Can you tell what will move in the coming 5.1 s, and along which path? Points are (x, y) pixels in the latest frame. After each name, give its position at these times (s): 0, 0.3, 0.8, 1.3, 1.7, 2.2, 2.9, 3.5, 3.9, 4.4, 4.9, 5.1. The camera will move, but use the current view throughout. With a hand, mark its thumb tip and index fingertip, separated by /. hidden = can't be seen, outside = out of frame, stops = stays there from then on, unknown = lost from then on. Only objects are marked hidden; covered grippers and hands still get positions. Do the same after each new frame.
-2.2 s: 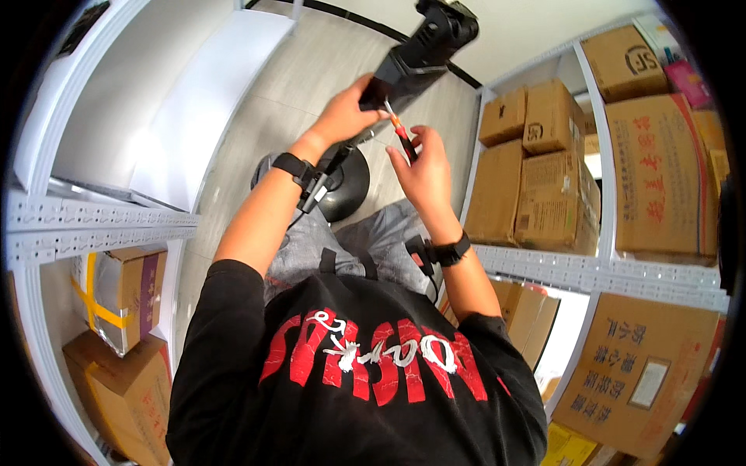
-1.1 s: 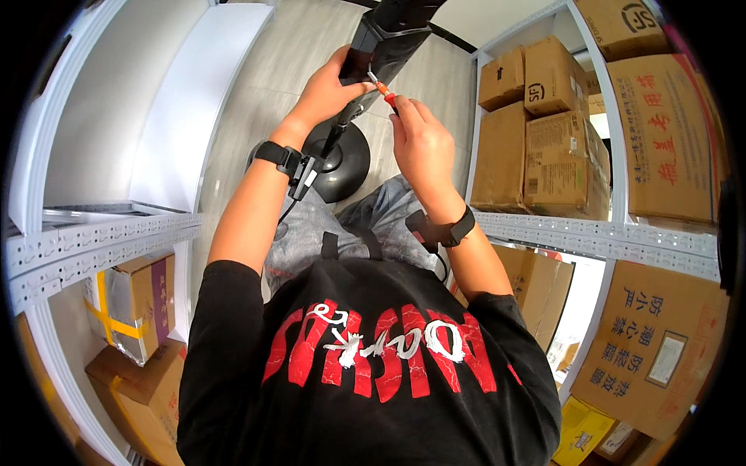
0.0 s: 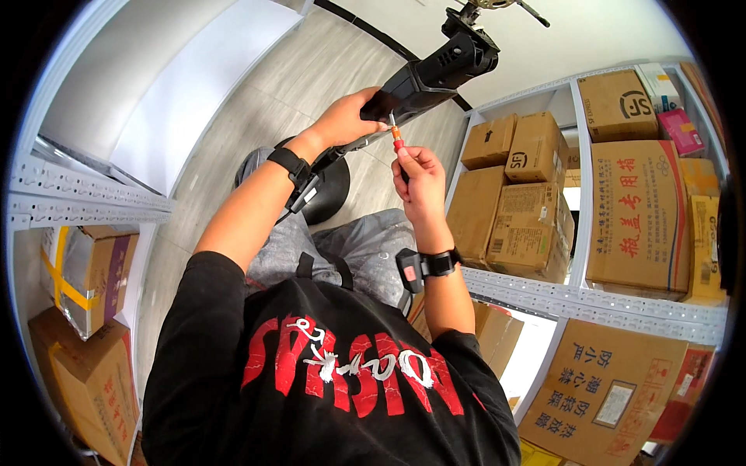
red and black screwdriver: (399, 146) (397, 147) (396, 144) (394, 143) (394, 144) (393, 145) (397, 144) (404, 157) (433, 182) (376, 161) (373, 172) (365, 176)
thin metal screwdriver bit: (390, 114) (390, 114) (389, 115) (385, 114) (386, 116) (385, 117) (388, 117) (392, 125) (374, 127) (350, 130) (342, 141) (334, 144)
left hand: (383, 126)/(386, 101) (382, 127)/(387, 102) (381, 127)/(384, 100) (378, 126)/(381, 102) (376, 128)/(379, 103) (379, 128)/(381, 103) (381, 127)/(383, 100) (380, 128)/(384, 102) (297, 105)/(299, 74) unknown
right hand: (404, 149)/(396, 152) (390, 157)/(397, 148) (393, 160)/(404, 151) (401, 149)/(386, 151) (392, 160)/(402, 157) (393, 153)/(387, 153) (394, 154)/(400, 157) (397, 171)/(400, 171) (426, 196)/(428, 184) (375, 171)/(378, 167) (371, 184)/(370, 177) (364, 189)/(366, 184)

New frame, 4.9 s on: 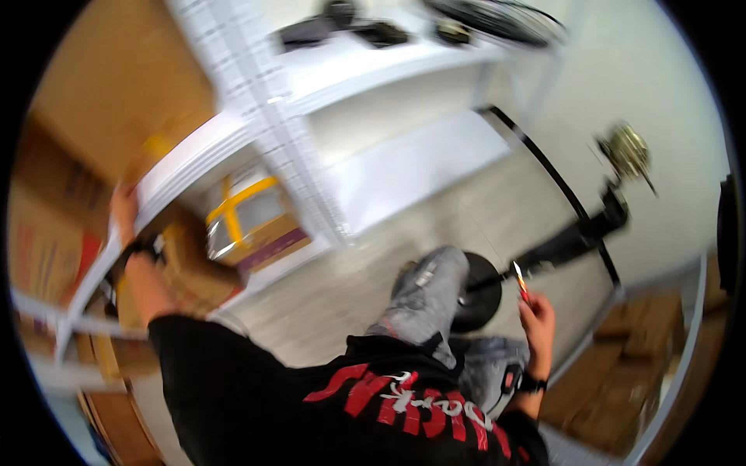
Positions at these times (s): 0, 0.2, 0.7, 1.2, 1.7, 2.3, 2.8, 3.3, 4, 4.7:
red and black screwdriver: (525, 296) (518, 295) (526, 301) (537, 287) (550, 309) (551, 309) (548, 313) (550, 320) (545, 322) (548, 298)
thin metal screwdriver bit: (514, 263) (509, 262) (518, 266) (545, 250) (565, 272) (567, 278) (557, 281) (551, 279) (544, 280) (544, 262)
left hand: (132, 186)/(132, 183) (132, 181)/(129, 181) (133, 167)/(129, 169) (516, 270)/(530, 261) (536, 317)/(548, 311) (531, 311)/(539, 305) (538, 275)/(540, 274) (545, 265)/(548, 264) (545, 274)/(548, 274) (541, 255)/(541, 256)
right hand: (519, 304)/(521, 299) (513, 304)/(517, 301) (519, 310)/(521, 309) (522, 288)/(523, 293) (536, 308)/(536, 311) (535, 310)/(534, 311) (543, 320)/(543, 310) (543, 337)/(558, 317) (539, 338)/(552, 320) (543, 309)/(551, 299)

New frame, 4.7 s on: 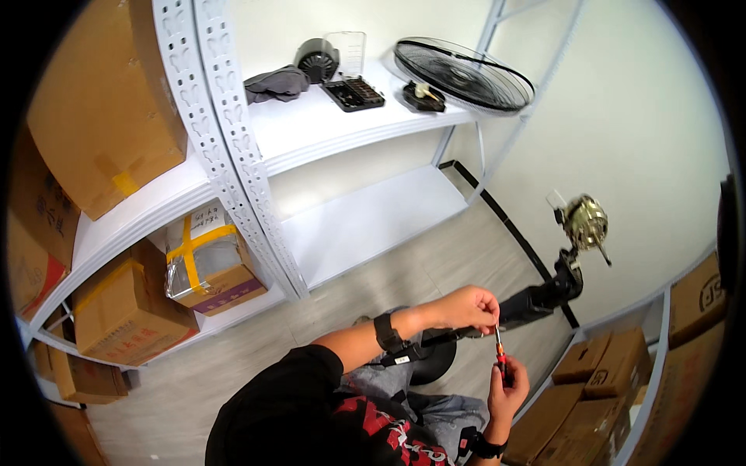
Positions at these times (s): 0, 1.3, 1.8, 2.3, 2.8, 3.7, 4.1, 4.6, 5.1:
red and black screwdriver: (501, 358) (505, 333) (487, 321) (500, 331) (506, 338) (498, 327) (464, 326) (469, 341) (491, 325)
left hand: (494, 321)/(494, 322) (469, 257)/(474, 247) (328, 88)/(332, 82) (332, 91)/(344, 97) (332, 88)/(341, 92) (360, 73)/(365, 70) (448, 291)/(460, 284) (422, 215)/(428, 211) (327, 87)/(330, 85)
right hand: (497, 368)/(504, 359) (496, 341)/(505, 332) (480, 327)/(488, 318) (493, 335)/(501, 330) (500, 346)/(508, 337) (491, 340)/(498, 330) (459, 336)/(465, 324) (467, 352)/(472, 341) (494, 340)/(497, 327)

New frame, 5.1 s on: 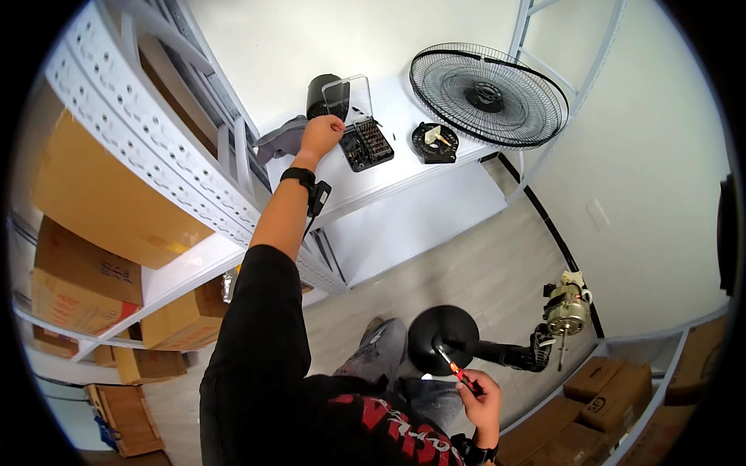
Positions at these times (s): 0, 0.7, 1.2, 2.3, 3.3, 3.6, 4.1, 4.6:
red and black screwdriver: (459, 374) (528, 389) (527, 388) (487, 387) (528, 425) stops
left hand: (339, 131)/(342, 128) (354, 147)/(358, 147) (362, 151)/(361, 148) (356, 102)/(356, 100) (536, 378)/(538, 379) (534, 386)/(537, 387) (533, 386)/(535, 383) (527, 386)/(529, 387)
right hand: (458, 386)/(463, 377) (516, 401)/(528, 389) (515, 399)/(530, 385) (478, 406)/(493, 393) (522, 439)/(529, 429) stops

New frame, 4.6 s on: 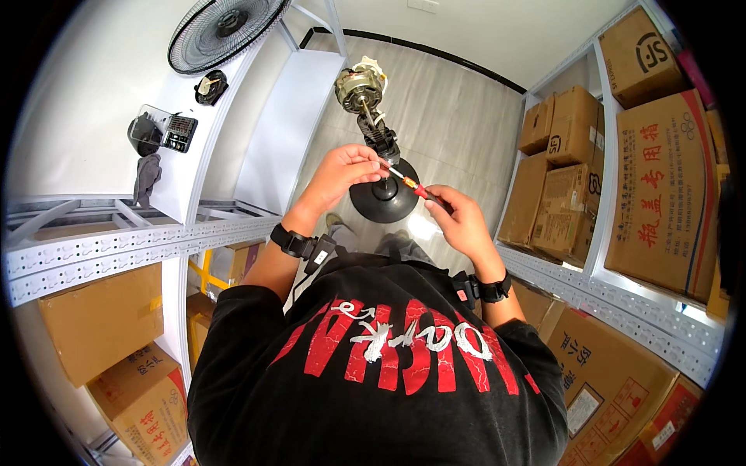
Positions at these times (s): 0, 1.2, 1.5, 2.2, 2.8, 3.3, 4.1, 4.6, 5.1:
red and black screwdriver: (420, 191) (420, 196) (420, 192) (418, 197) (414, 205) (410, 201) (401, 191) (393, 177) (391, 177)
black pedestal fan stand with motor: (382, 144) (382, 144) (382, 144) (382, 144) (381, 158) (384, 154) (382, 155) (381, 155) (384, 161)
short metal screwdriver bit: (385, 164) (384, 173) (388, 170) (389, 173) (395, 179) (395, 172) (384, 165) (377, 153) (379, 162)
left hand: (375, 163)/(379, 163) (374, 168)/(376, 167) (375, 162)/(378, 163) (365, 161)/(372, 157) (371, 176)/(366, 137) (382, 164)/(374, 133) (375, 163)/(372, 137) (363, 125)/(378, 118) (370, 132)/(384, 124)
right hand: (427, 204)/(427, 193) (427, 208)/(426, 198) (428, 205)/(429, 192) (424, 209)/(425, 199) (416, 215)/(414, 210) (407, 212)/(410, 202) (402, 204)/(406, 191) (395, 189)/(399, 179) (396, 187)/(400, 183)

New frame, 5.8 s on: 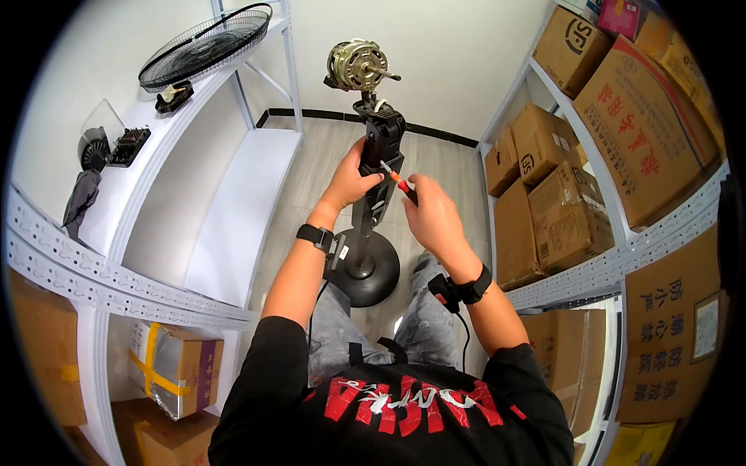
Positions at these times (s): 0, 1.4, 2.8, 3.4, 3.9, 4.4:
red and black screwdriver: (403, 185) (395, 190) (391, 190) stops
black pedestal fan stand with motor: (379, 181) (365, 191) stops
short metal screwdriver bit: (382, 163) (371, 172) stops
left hand: (381, 173)/(376, 137) (374, 180)/(357, 150) (369, 181)/(357, 158) stops
right hand: (409, 195)/(415, 191) (404, 202)/(409, 196) (394, 202)/(406, 195) stops

